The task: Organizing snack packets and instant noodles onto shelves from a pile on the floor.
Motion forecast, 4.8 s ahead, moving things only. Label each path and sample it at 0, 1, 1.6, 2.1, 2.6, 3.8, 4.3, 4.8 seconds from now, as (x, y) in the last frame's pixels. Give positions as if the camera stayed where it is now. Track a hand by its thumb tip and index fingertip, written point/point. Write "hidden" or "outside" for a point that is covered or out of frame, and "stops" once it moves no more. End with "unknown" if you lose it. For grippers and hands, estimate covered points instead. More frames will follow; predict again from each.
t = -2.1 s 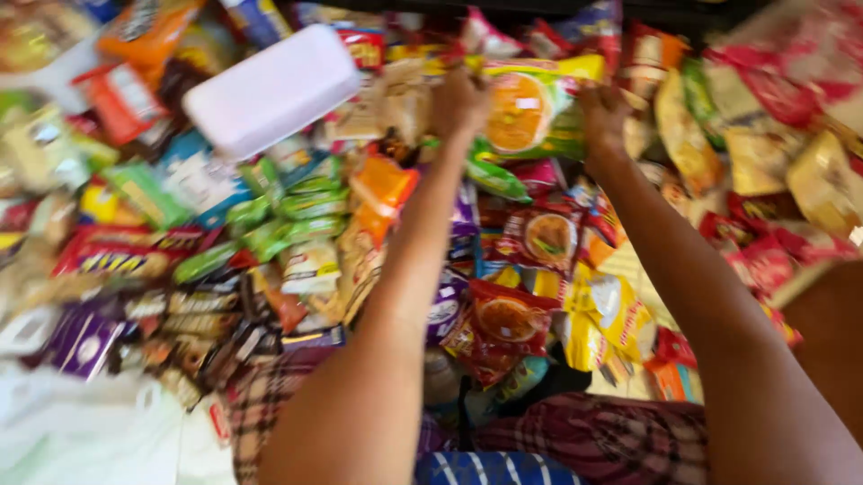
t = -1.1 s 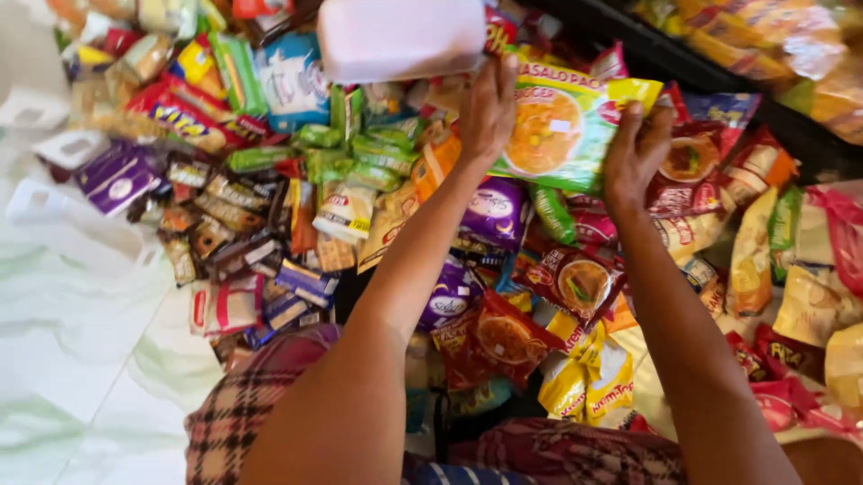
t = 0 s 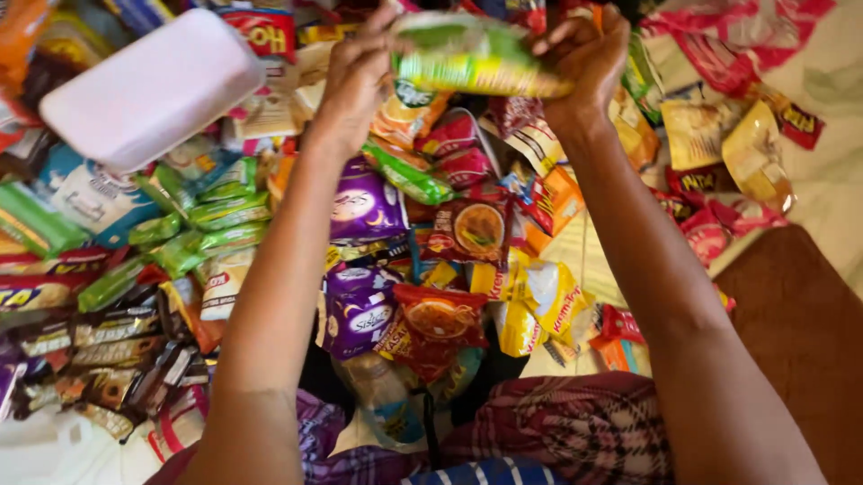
green and yellow Kasalo noodle pack: (472, 61) hidden (531, 24) outside outside hidden hidden hidden

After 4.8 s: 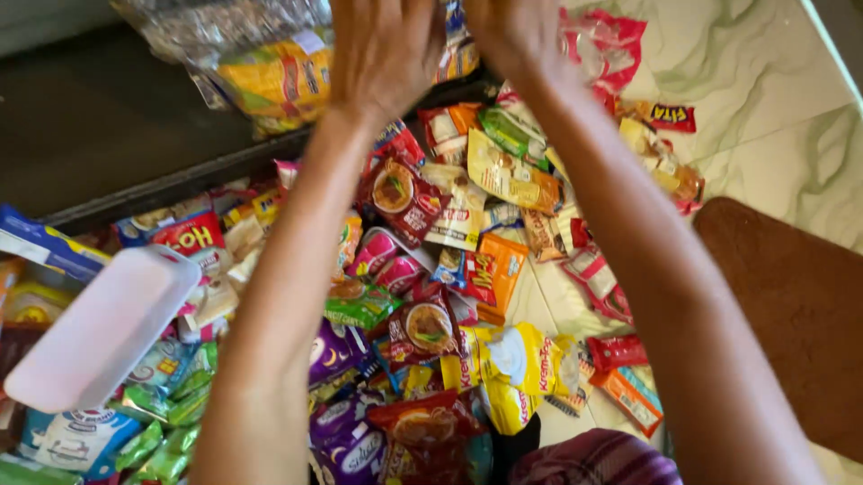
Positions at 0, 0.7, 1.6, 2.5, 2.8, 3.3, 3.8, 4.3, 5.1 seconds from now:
red Pancit Canton noodle packet: (449, 131) (448, 125) (443, 174) (431, 199) (422, 124) hidden hidden hidden hidden
left hand: (438, 21)/outside (431, 170)/(424, 148) (410, 162)/(402, 169) (371, 179)/(372, 179) (379, 156)/(361, 102) unknown
right hand: (480, 11)/outside (443, 143)/(468, 112) (493, 138)/(486, 160) (489, 160)/(492, 149) (487, 155)/(489, 93) unknown

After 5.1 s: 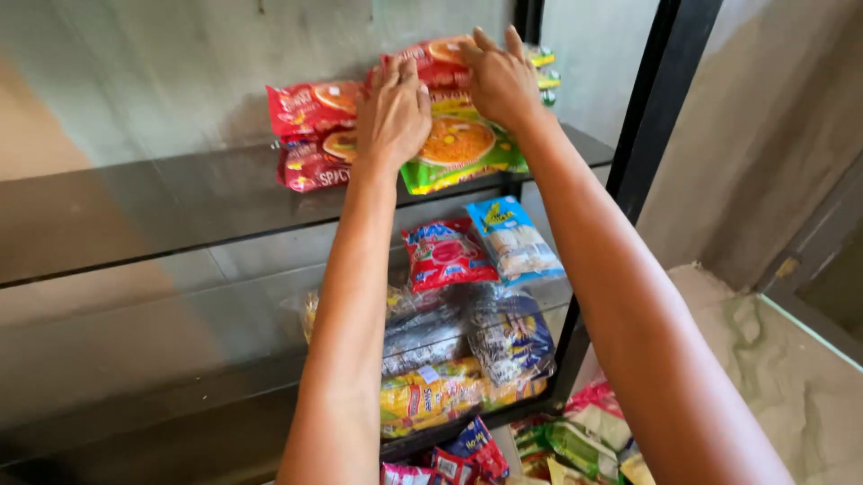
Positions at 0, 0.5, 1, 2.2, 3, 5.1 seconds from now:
small green Pancit Canton noodle packet: (580, 447) (580, 447) (580, 447) (558, 383) (541, 410) (448, 79)
right hand: (477, 68)/(461, 43) (504, 120)/(486, 99) (555, 293)/(554, 292) (578, 430)/(570, 410) (569, 384)/(568, 394) unknown

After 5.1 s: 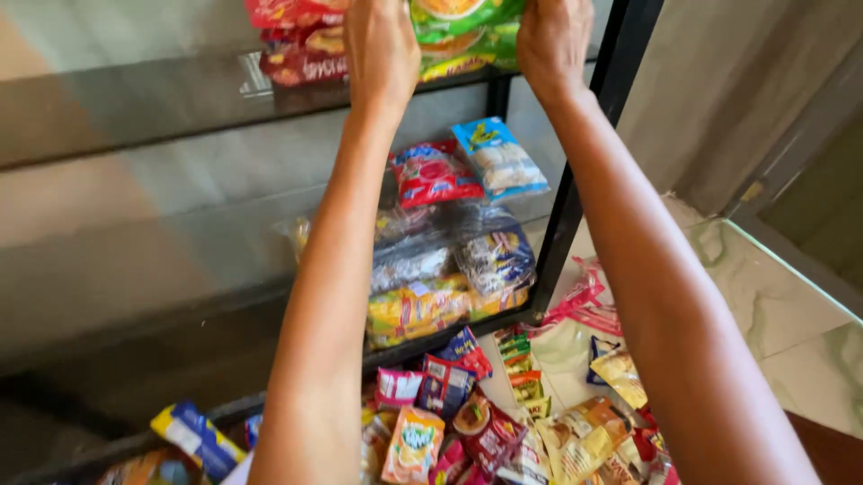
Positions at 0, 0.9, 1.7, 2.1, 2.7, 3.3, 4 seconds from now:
small green Pancit Canton noodle packet: (465, 13) (409, 19) (452, 34) hidden hidden hidden hidden
Coffee-mate creamer pouch: (620, 377) (620, 377) (620, 377) (620, 377) (620, 377) (631, 292) (569, 291)
left hand: (402, 15)/outside (440, 89)/(408, 13) (460, 79)/(423, 3) (481, 145)/(467, 107) (636, 344)/(644, 311) (611, 340)/(587, 300) (575, 297)/(557, 301)

